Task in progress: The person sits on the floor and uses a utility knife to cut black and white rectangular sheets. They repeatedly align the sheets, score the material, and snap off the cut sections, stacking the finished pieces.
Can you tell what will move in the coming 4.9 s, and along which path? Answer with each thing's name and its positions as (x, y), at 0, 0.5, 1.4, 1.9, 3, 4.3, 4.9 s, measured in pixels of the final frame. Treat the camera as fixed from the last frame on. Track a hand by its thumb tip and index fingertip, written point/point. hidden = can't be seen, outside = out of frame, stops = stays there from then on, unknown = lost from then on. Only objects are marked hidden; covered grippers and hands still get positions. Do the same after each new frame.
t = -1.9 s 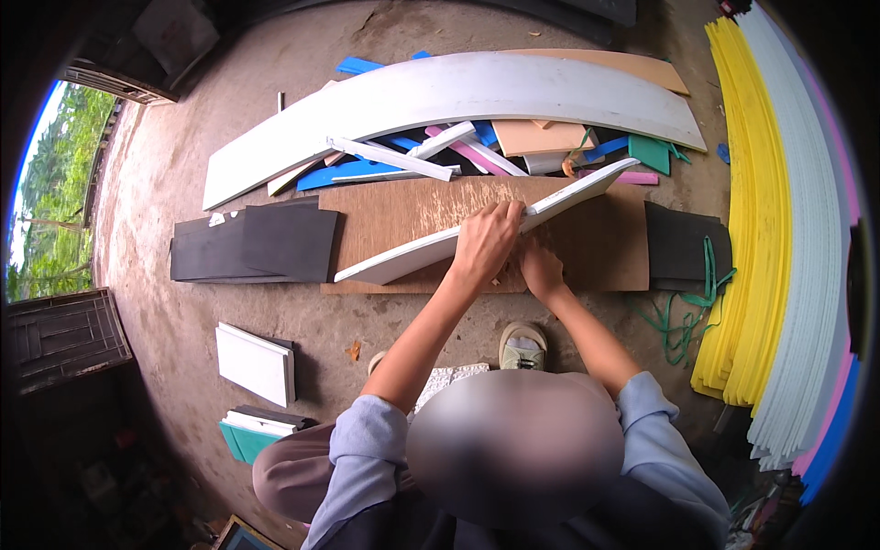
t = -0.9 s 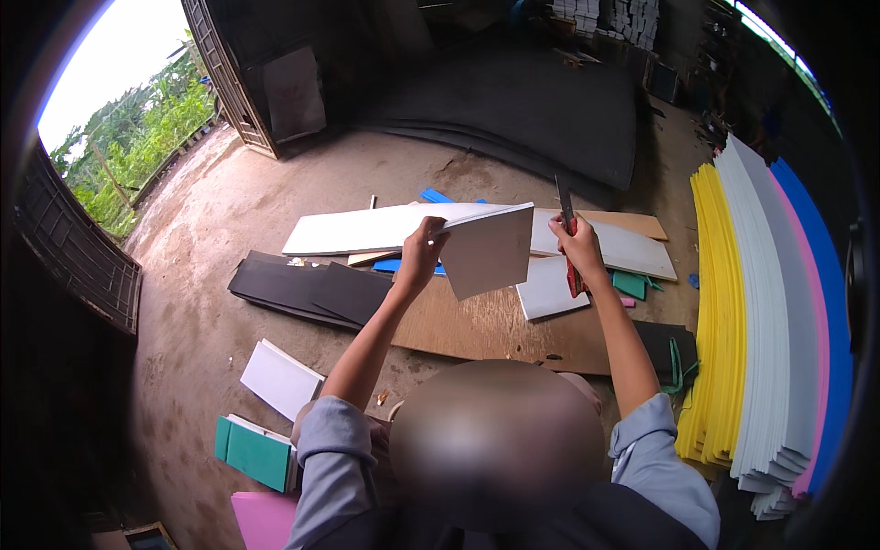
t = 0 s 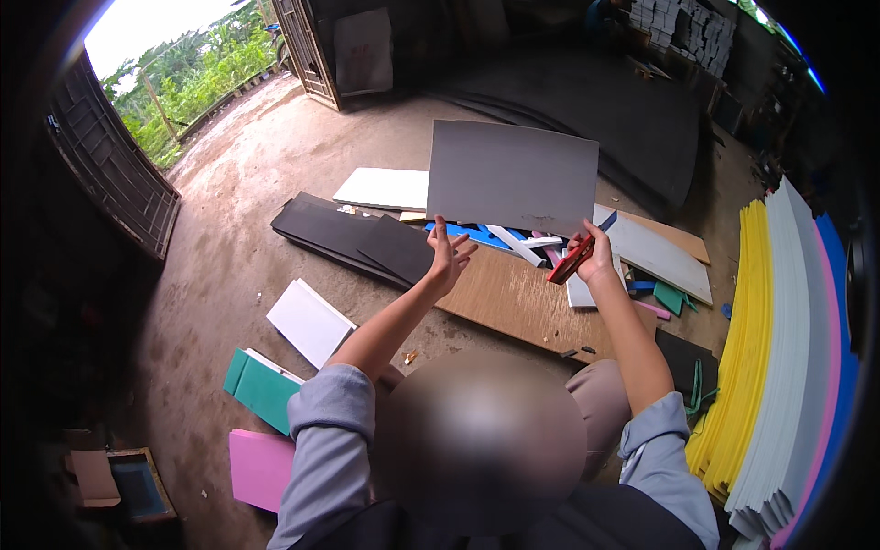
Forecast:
large white rectangular foam sheet: (513, 176) (457, 247) (492, 298) (489, 295) (516, 273) stops
black rectangular sheet: (396, 250) (396, 250) (408, 254) (401, 241) (491, 255) (484, 286) (484, 284)
red utility knife: (577, 253) (574, 300) (525, 302) (523, 301) (552, 301) stops
left hand: (441, 214)/(438, 228) (422, 233)/(419, 230) (433, 284)/(407, 274) (407, 257)/(397, 263) (409, 255)/(410, 250) (462, 316)/(459, 293) (459, 317)/(458, 293)
right hand: (585, 217)/(585, 227) (562, 277)/(561, 274) (513, 296)/(530, 284) (515, 295)/(529, 280) (527, 258)/(532, 254) (517, 311)/(523, 299) (516, 311)/(522, 298)

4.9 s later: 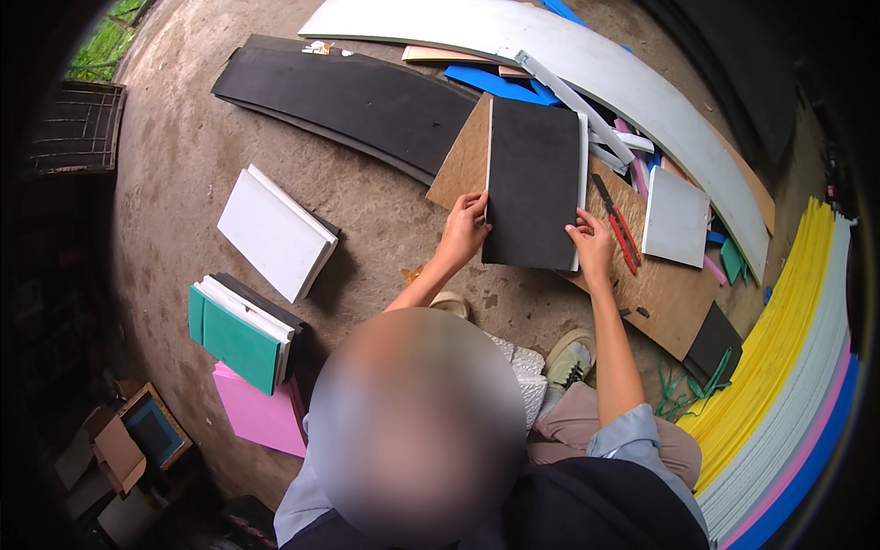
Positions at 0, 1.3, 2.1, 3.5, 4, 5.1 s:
large white rectangular foam sheet: (582, 179) (582, 179) (582, 179) (583, 191) (582, 188) (593, 198)
red utility knife: (619, 228) (619, 228) (619, 228) (609, 214) (606, 187) (577, 267)
left hand: (487, 227)/(489, 189) (485, 226)/(489, 188) (498, 194)/(484, 160) (533, 249)/(545, 194) (532, 232)/(546, 155) (537, 227)/(548, 147)
right hand: (567, 228)/(577, 210) (568, 228)/(578, 208) (566, 228)/(576, 208) (606, 229)/(619, 212) (598, 196)/(610, 188) (574, 283)/(577, 278)

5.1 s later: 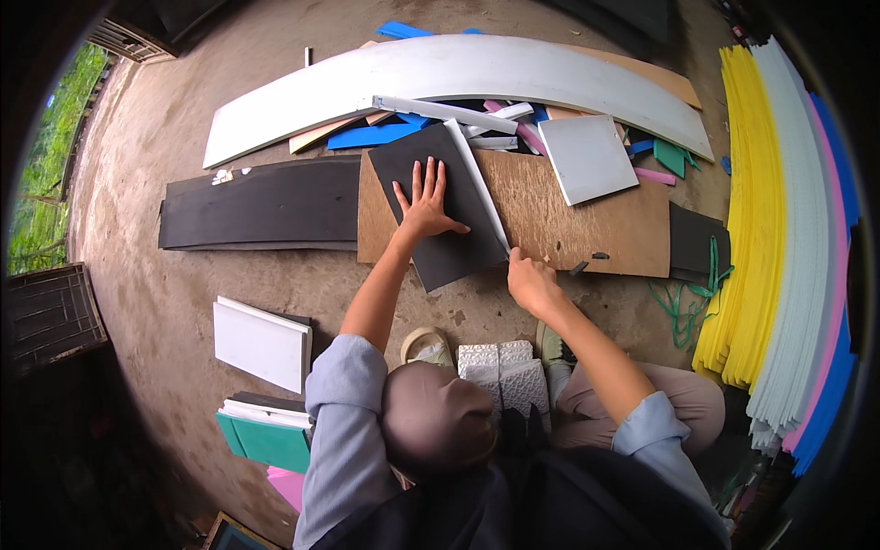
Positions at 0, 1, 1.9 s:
red utility knife: (512, 253) (480, 167) (550, 300)
right hand: (517, 267)/(519, 261) (460, 146)/(462, 140) (533, 275)/(533, 269)

